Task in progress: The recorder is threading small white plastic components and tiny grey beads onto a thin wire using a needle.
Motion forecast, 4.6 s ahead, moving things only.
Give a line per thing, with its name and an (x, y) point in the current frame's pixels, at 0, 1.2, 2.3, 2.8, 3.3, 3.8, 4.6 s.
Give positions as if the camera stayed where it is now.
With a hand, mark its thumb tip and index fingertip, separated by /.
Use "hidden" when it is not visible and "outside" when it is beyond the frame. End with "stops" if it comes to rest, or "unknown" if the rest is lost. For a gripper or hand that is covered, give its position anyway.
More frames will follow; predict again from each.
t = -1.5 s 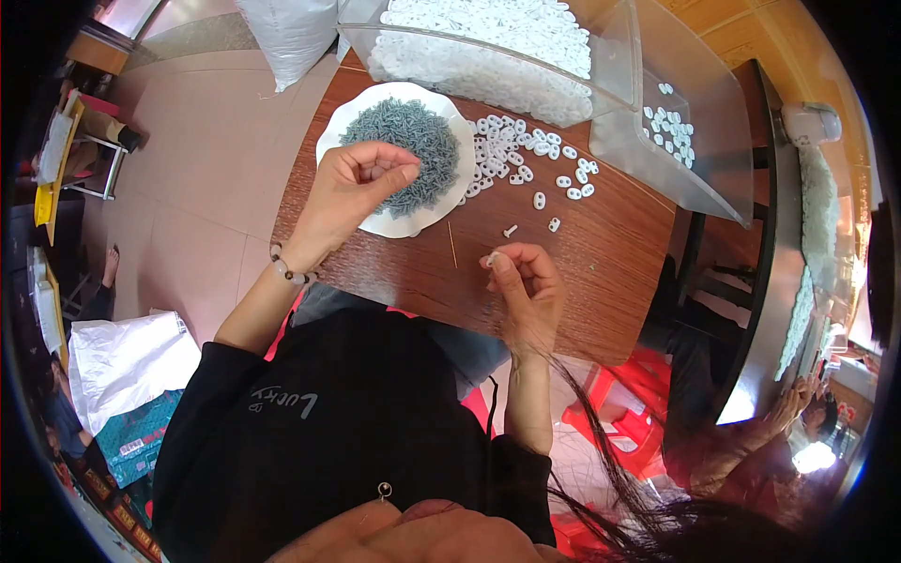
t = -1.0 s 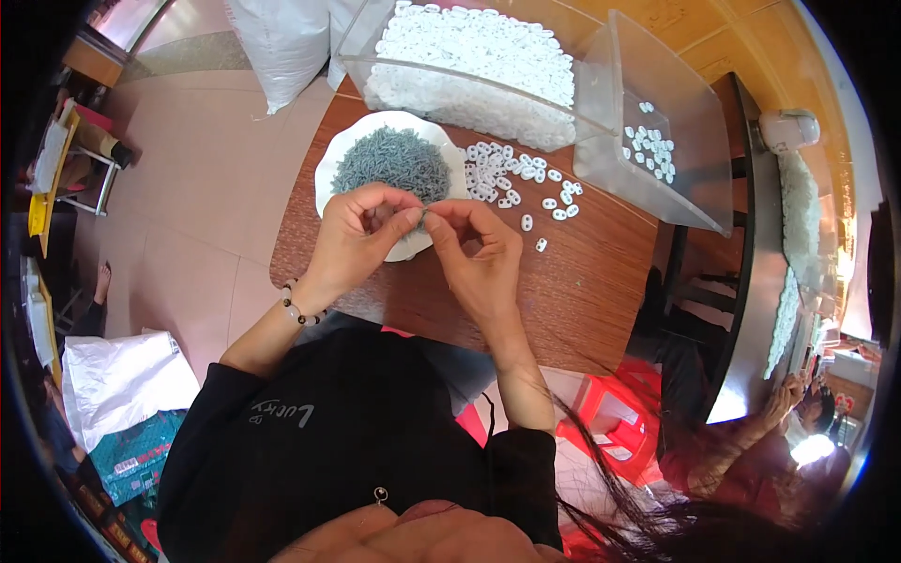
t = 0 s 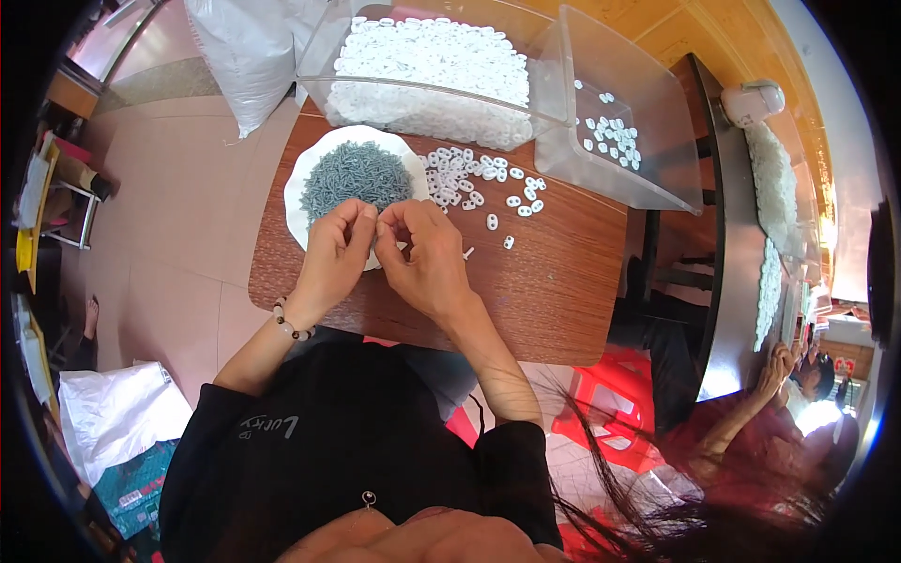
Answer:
tiny grey spring: hidden (371, 221) (379, 224) (393, 238) (407, 252) (421, 265) (440, 297)
left hand: (370, 209)/(375, 233) (362, 208)/(372, 222) (369, 218)/(373, 227) (359, 225)/(359, 216) (384, 237)/(383, 235) (413, 265)/(417, 266) (432, 294)/(432, 297)
right hand: (385, 228)/(388, 221) (383, 224)/(384, 218) (388, 220)/(389, 214) (379, 226)/(380, 224) (422, 234)/(425, 233) (430, 274)/(431, 259) (454, 301)/(461, 283)

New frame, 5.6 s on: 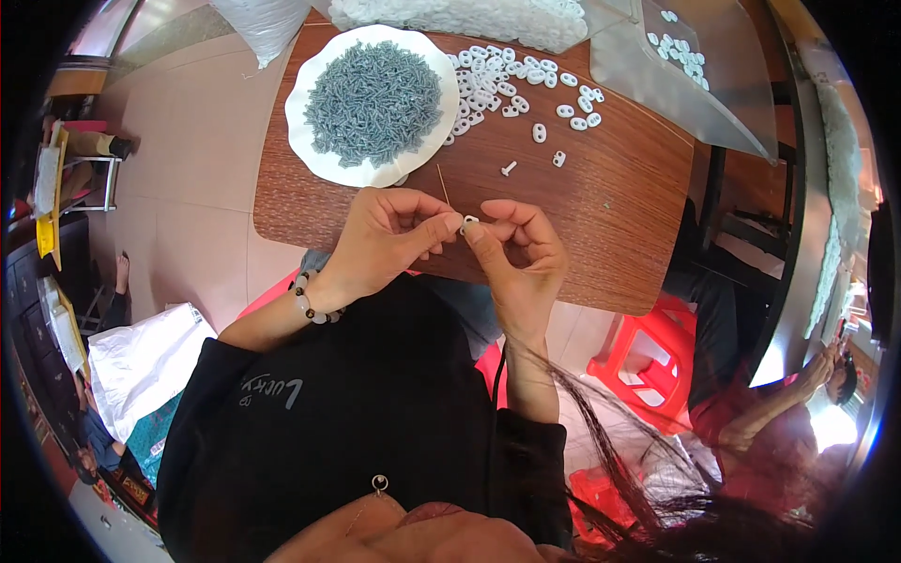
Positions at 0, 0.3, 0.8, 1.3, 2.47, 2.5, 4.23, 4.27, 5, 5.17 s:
small white two-hole plastic insert: (469, 224) (468, 220) (468, 216) (467, 217) (461, 216) (461, 216) (506, 222) (513, 222) (539, 246) (539, 245)
tiny grey spring: (462, 225) (460, 220) (459, 218) (458, 218) (452, 212) (452, 212) (498, 212) (505, 213) (534, 237) (534, 237)
white oval two-hole plastic shell: (539, 132) (539, 132) (539, 132) (539, 132) (539, 132) (539, 132) (539, 132) (539, 132) (531, 155) (529, 162)
left hand: (455, 221)/(457, 225) (446, 208)/(455, 224) (443, 207)/(456, 217) (446, 210)/(455, 216) (441, 207)/(450, 221) (441, 207)/(450, 222) (448, 161)/(453, 148) (450, 150)/(457, 132) (535, 139)/(537, 127) (538, 132)/(533, 122)
right hand: (474, 230)/(488, 207) (475, 227)/(492, 200) (473, 221)/(490, 195) (472, 223)/(492, 197) (469, 221)/(472, 213) (469, 221)/(472, 213) (515, 222)/(514, 215) (522, 225)/(521, 218) (550, 248)/(547, 242) (549, 248)/(547, 242)

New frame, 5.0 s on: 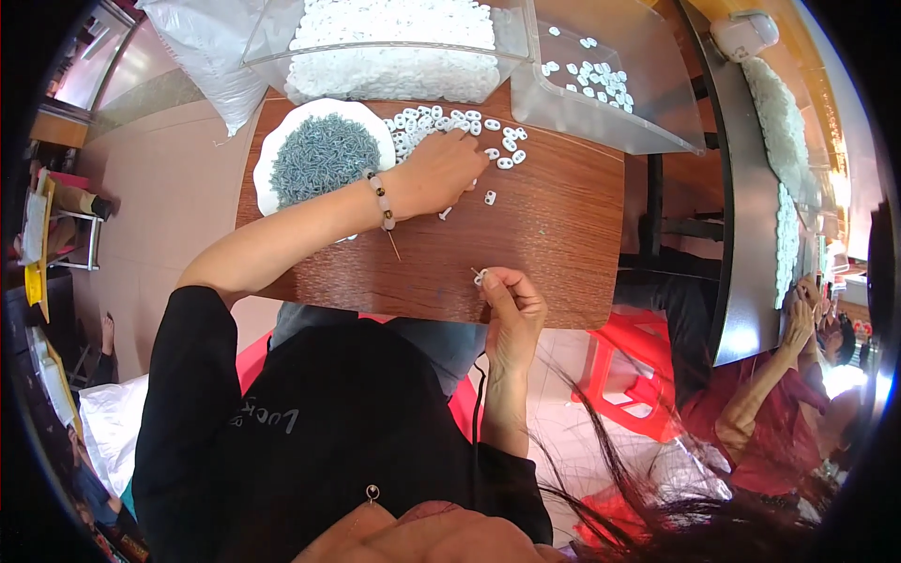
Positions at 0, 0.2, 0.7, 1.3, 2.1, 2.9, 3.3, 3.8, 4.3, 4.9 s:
small white two-hole plastic insert: (480, 277) (480, 277) (482, 272) (467, 271) (462, 268) (474, 243) (450, 271) (445, 274) stops
tiny grey spring: (474, 270) (474, 270) (475, 265) (463, 264) (456, 262) (469, 235) (441, 265) stops
white oval two-hole plastic shell: (459, 199) (457, 205) (451, 223) (452, 266) (448, 282) (445, 275) (424, 258) stops
left hand: (470, 184)/(470, 173) (471, 177)/(466, 169) (445, 211)/(452, 226) (441, 255)/(453, 259) (433, 288)/(440, 275) (432, 272)/(444, 266) (412, 255)/(426, 256) stops
right hand: (490, 277)/(488, 273) (489, 277)/(487, 272) (492, 272)/(488, 267) (481, 274)/(473, 267) (474, 268)/(467, 264) (489, 246)/(481, 242) (459, 271)/(461, 266) (452, 276)/(456, 270) stops

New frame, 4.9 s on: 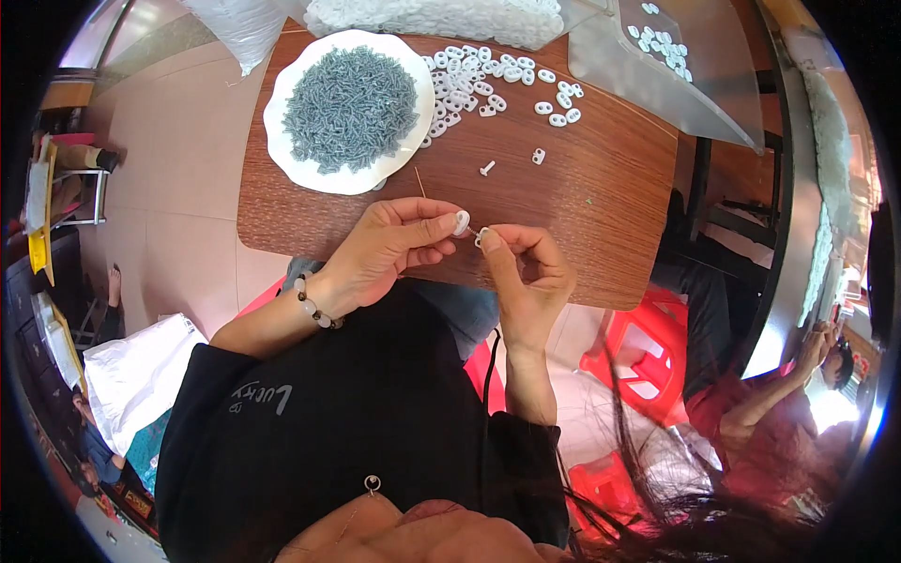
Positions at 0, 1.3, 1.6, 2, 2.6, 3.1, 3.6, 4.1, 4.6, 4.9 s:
small white two-hole plastic insert: (481, 238) (479, 269) (481, 276) (480, 285) hidden hidden hidden hidden hidden hidden
white oval two-hole plastic shell: (460, 222) (471, 258) (473, 269) (474, 281) (472, 296) (474, 301) (478, 271) (482, 251) (482, 258) (639, 145)
left hand: (446, 220)/(458, 215) (457, 258)/(471, 259) (461, 272)/(473, 278) (463, 282)/(472, 291) (460, 294)/(470, 303) (460, 304)/(471, 312) (469, 278)/(477, 286) (468, 249)/(478, 260) (466, 248)/(478, 268) (445, 224)/(465, 238)
right hand: (491, 240)/(495, 234) (478, 281)/(473, 217) (485, 298)/(449, 230) (489, 307)/(442, 254) (492, 312)/(445, 276) (493, 318)/(445, 282) (488, 290)/(451, 255) (516, 273)/(459, 213) (503, 271)/(463, 225) (641, 145)/(646, 118)

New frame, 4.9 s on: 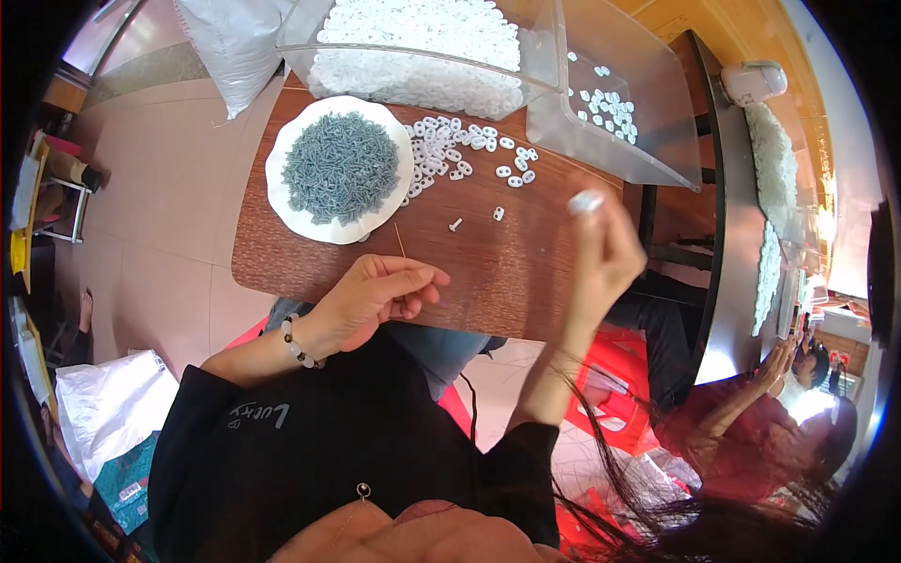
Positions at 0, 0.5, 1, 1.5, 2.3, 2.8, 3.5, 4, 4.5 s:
white oval two-hole plastic shell: (503, 172) (503, 172) (509, 172) (477, 196) (472, 203) stops
left hand: (426, 272)/(441, 284) (395, 263)/(406, 277) (372, 238)/(371, 232) (348, 196)/(342, 185) (362, 179)/(343, 182) (345, 179)/(339, 182) (338, 184)/(331, 192) (348, 201)/(341, 206) (383, 238)/(374, 236)
right hand: (586, 203)/(591, 181) (618, 143)/(628, 137) (514, 179)/(516, 167) (482, 199)/(486, 188) (463, 226)/(463, 215) (465, 232)/(467, 223) (471, 174)/(473, 166) (479, 166)/(483, 147) (474, 171)/(474, 163)

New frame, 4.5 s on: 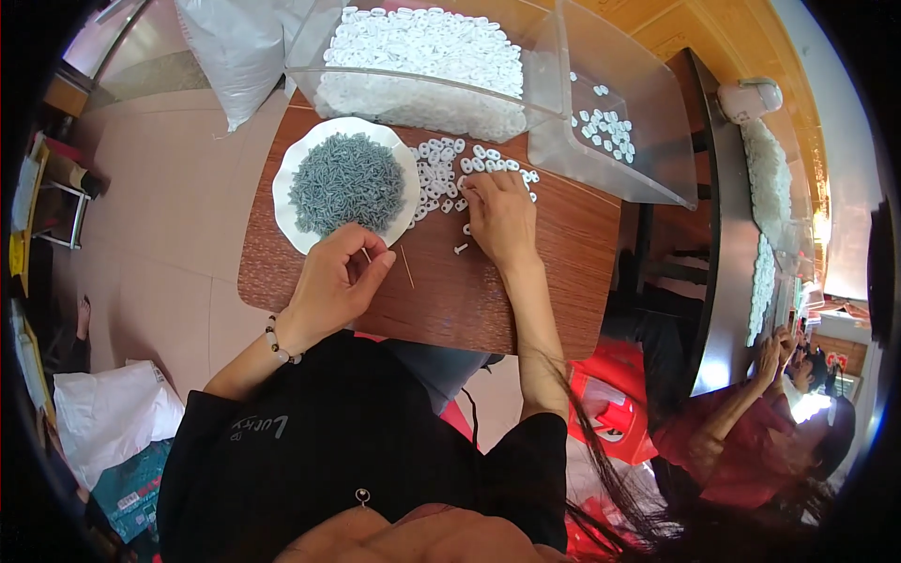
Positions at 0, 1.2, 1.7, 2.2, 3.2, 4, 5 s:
small white two-hole plastic insert: hidden (436, 324) (444, 307) (449, 310) (443, 309) stops
left hand: (387, 260)/(379, 258) (433, 299)/(435, 313) (437, 298)/(436, 295) (433, 299)/(433, 305) stops
right hand: (474, 191)/(473, 184) (446, 318)/(447, 311) (436, 315)/(440, 306) (451, 316)/(448, 302) stops

